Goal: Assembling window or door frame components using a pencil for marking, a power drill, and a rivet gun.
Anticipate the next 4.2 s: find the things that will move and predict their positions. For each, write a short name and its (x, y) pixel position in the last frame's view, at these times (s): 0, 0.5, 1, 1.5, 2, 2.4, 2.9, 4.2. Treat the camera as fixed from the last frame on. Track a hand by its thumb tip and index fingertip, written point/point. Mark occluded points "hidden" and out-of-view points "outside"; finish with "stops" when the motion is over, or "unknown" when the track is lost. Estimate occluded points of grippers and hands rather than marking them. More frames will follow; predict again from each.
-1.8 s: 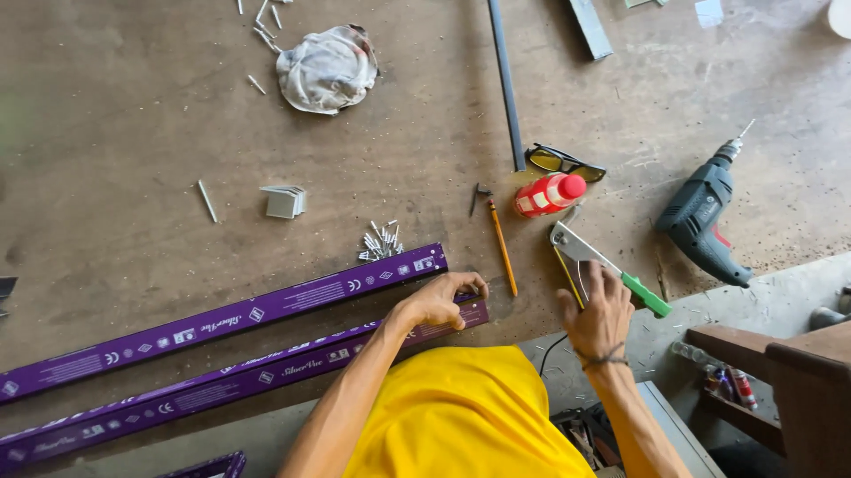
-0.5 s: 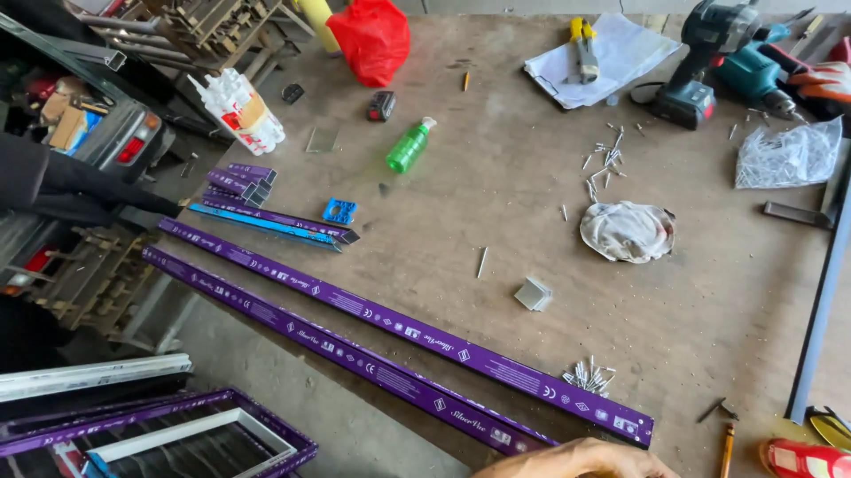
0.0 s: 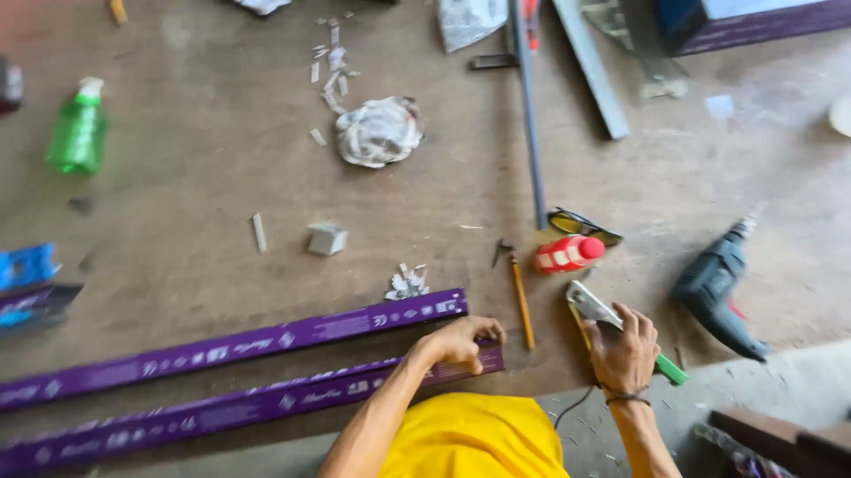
hand rivet gun with green grip: (601, 320) (621, 317) (544, 409) (538, 406) (528, 410) (520, 413) (523, 403) (531, 411)
long purple aluminum frame profile: (259, 405) (323, 387) (290, 389) (280, 390) (283, 384) (285, 380) (310, 372) (326, 370)
left hand: (483, 373)/(505, 341) (483, 367)/(510, 336) (480, 363)/(506, 338) (481, 365)/(507, 340) (464, 285)/(498, 262) (474, 361)/(502, 343) (481, 359)/(508, 339) (479, 356)/(513, 344)
right hand: (586, 321)/(616, 302) (621, 349)/(636, 319) (536, 421)/(542, 425) (531, 421)/(542, 419) unknown

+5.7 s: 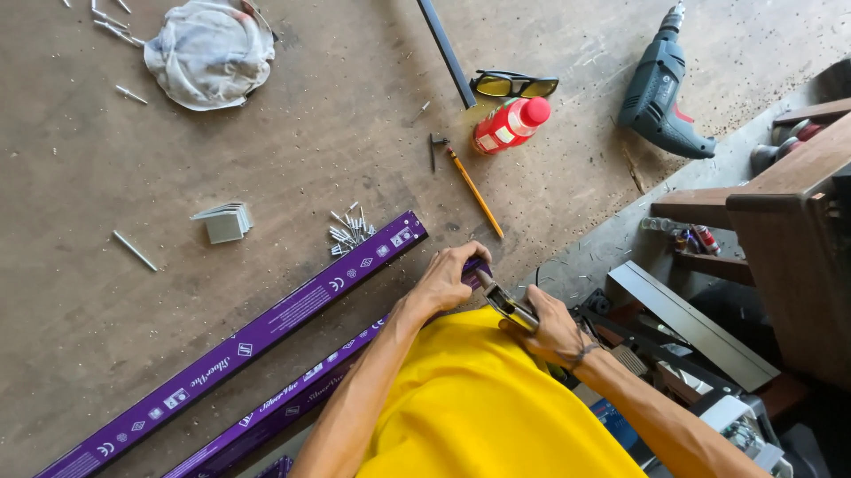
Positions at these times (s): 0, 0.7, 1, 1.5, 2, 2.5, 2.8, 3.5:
hand rivet gun with green grip: (520, 315) (527, 310) (529, 309) (524, 298) (624, 314) (703, 252) (610, 245) (547, 246)
long purple aluminum frame profile: (308, 388) (305, 387) (303, 393) (316, 387) (360, 376) stops
silver blind rivet: hidden hidden hidden hidden hidden (370, 192) (597, 186) (488, 195)
left hand: (461, 284)/(491, 263) (460, 286)/(483, 255) (465, 286)/(488, 255) (470, 289)/(492, 256) (369, 209)/(369, 198) (372, 193)/(374, 184) (586, 180)/(584, 166) (550, 247)/(468, 189)
right hand: (509, 330)/(527, 310) (548, 344)/(526, 303) (547, 345)/(525, 305) (516, 313)/(530, 310) (631, 345)/(635, 326) (706, 281)/(654, 245) (639, 256)/(575, 263) (539, 280)/(534, 305)

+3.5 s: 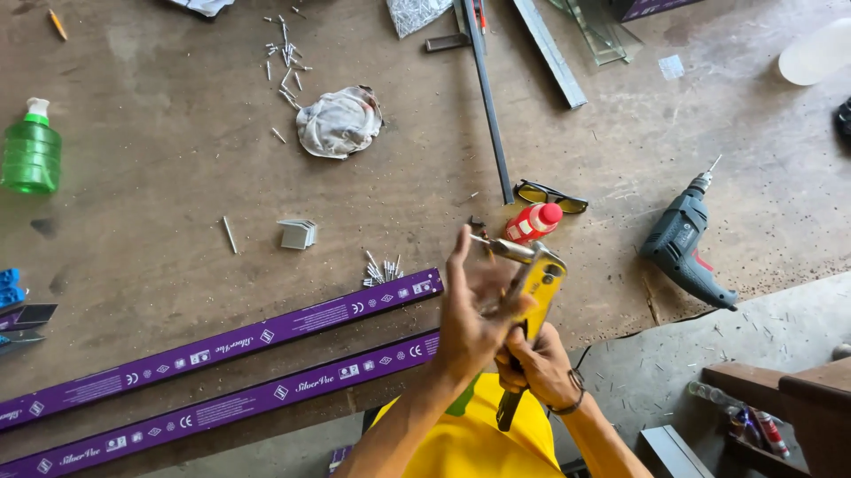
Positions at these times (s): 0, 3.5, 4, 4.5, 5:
hand rivet gun with green grip: (529, 308) hidden hidden (629, 263) (629, 263)
gray-blue corded power drill: (681, 242) hidden hidden (684, 237) (733, 386)
long purple aluminum frame profile: (253, 401) hidden hidden hidden (315, 350)
silver blind rivet: (480, 239) hidden hidden (635, 200) (635, 200)

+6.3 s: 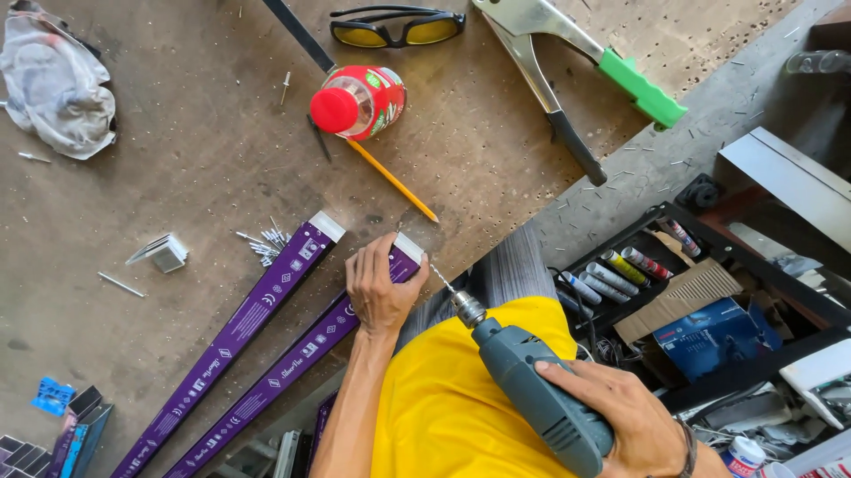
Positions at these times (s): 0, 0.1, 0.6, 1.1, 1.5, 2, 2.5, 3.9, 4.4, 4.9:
gray-blue corded power drill: (535, 388) (531, 384) (521, 389) (472, 393) (456, 402) (462, 402) (450, 405) (439, 394) (425, 402) (418, 402)
long purple aluminum frame profile: (293, 365) (290, 366) (277, 375) (248, 397) (250, 392) (250, 390) (256, 389) stops
right hand: (566, 467)/(541, 362) (552, 450)/(537, 357) (531, 471)/(522, 353) (483, 465)/(472, 360) (474, 477)/(453, 369) (482, 477)/(457, 368) outside/(448, 365) (456, 477)/(444, 353) outside/(419, 356) (470, 432)/(392, 379)

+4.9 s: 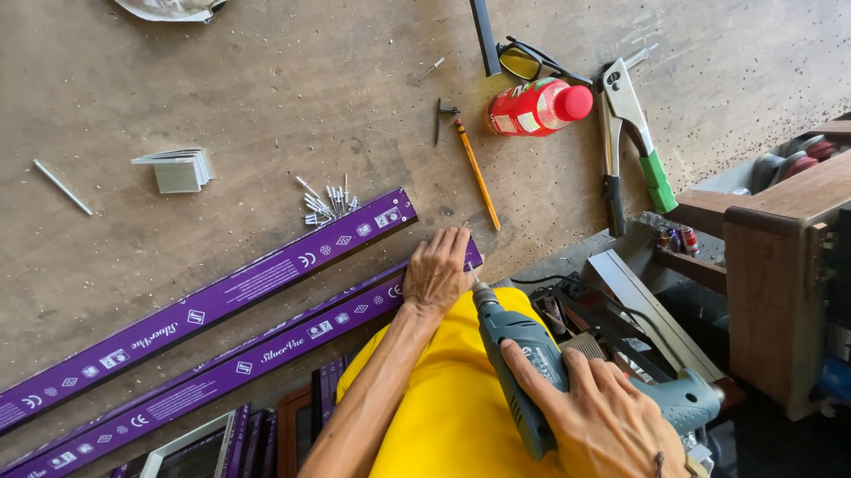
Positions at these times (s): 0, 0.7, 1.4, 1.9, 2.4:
gray-blue corded power drill: (529, 369) (538, 332) (567, 287) (588, 303) (792, 289)
long purple aluminum frame profile: (253, 365) (252, 364) (259, 361) (264, 362) (331, 347)
left hand: (481, 266)/(465, 234) (480, 263)/(466, 230) (486, 266)/(465, 230) (481, 262)/(466, 230) (486, 262)/(492, 253)
right hand: (578, 397)/(510, 344) (556, 389)/(538, 295) (583, 325)/(565, 257) (605, 345)/(583, 271) (764, 362)/(821, 281)

